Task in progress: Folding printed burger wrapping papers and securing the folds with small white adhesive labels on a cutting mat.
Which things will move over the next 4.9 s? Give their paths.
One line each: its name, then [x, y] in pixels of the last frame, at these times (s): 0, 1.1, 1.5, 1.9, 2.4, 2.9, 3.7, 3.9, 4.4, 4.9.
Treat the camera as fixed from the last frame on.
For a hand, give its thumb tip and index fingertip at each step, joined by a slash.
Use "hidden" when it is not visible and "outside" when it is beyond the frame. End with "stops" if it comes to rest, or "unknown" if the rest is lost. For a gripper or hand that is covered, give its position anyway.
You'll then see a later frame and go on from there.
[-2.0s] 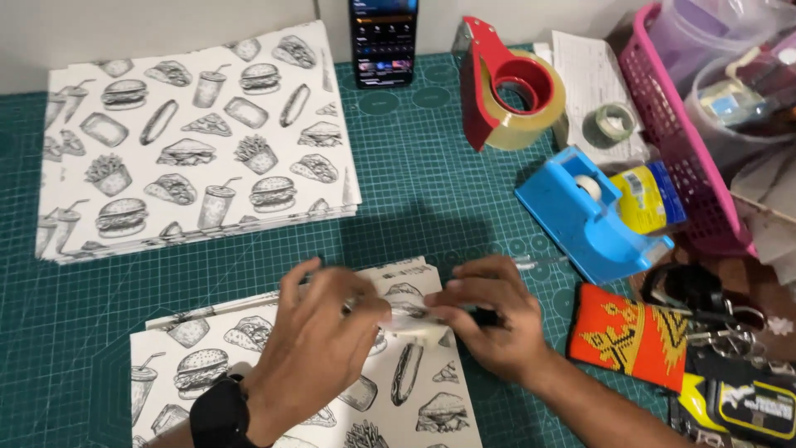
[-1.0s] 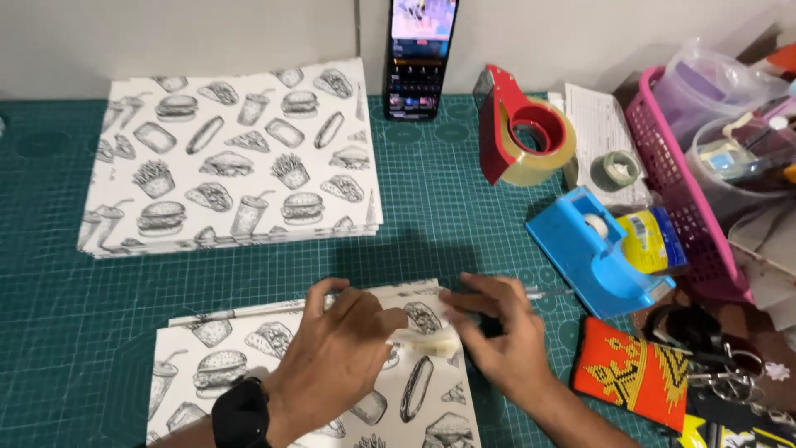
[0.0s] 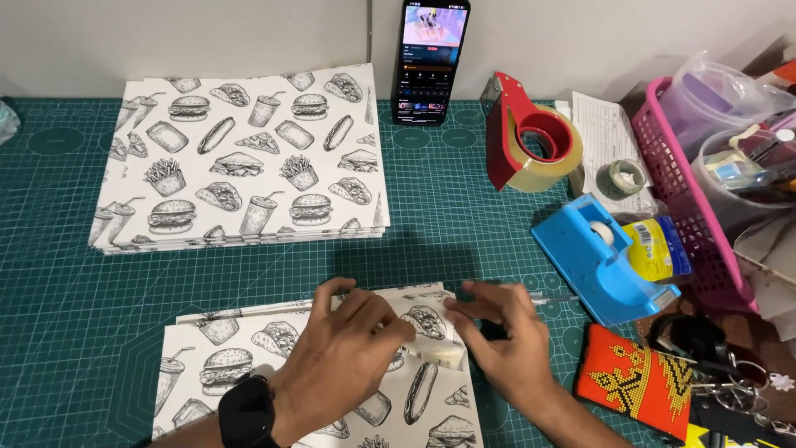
left hand: [384, 333]/[405, 340] [392, 338]/[408, 335] stops
right hand: [451, 319]/[469, 289] [463, 328]/[483, 314] [455, 333]/[477, 313] [452, 324]/[461, 305] [450, 322]/[469, 295] [454, 323]/[468, 303] [452, 319]/[468, 292] stops

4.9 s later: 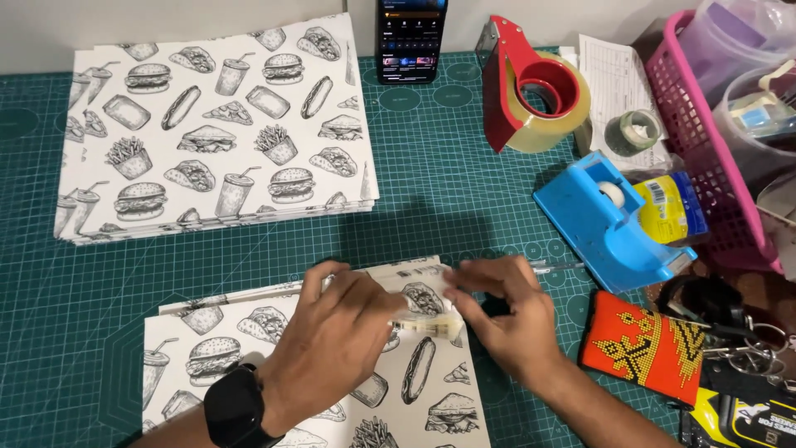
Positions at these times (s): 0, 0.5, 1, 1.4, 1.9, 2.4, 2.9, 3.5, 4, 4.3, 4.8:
left hand: [379, 310]/[399, 309] [383, 313]/[403, 309] [379, 315]/[399, 300] [383, 313]/[403, 314] [391, 315]/[406, 311] [396, 324]/[408, 308] [395, 321]/[407, 309] [391, 322]/[406, 309] [392, 320]/[407, 311] [386, 312]/[401, 314] [381, 309]/[401, 301]
right hand: [450, 297]/[465, 269] [446, 298]/[461, 269] [450, 295]/[463, 267] [467, 297]/[477, 286] [458, 311]/[477, 293] [455, 315]/[460, 291] [452, 307]/[457, 287] [458, 308]/[458, 290] [456, 309]/[461, 293] [445, 302]/[457, 274] [447, 299]/[461, 269]

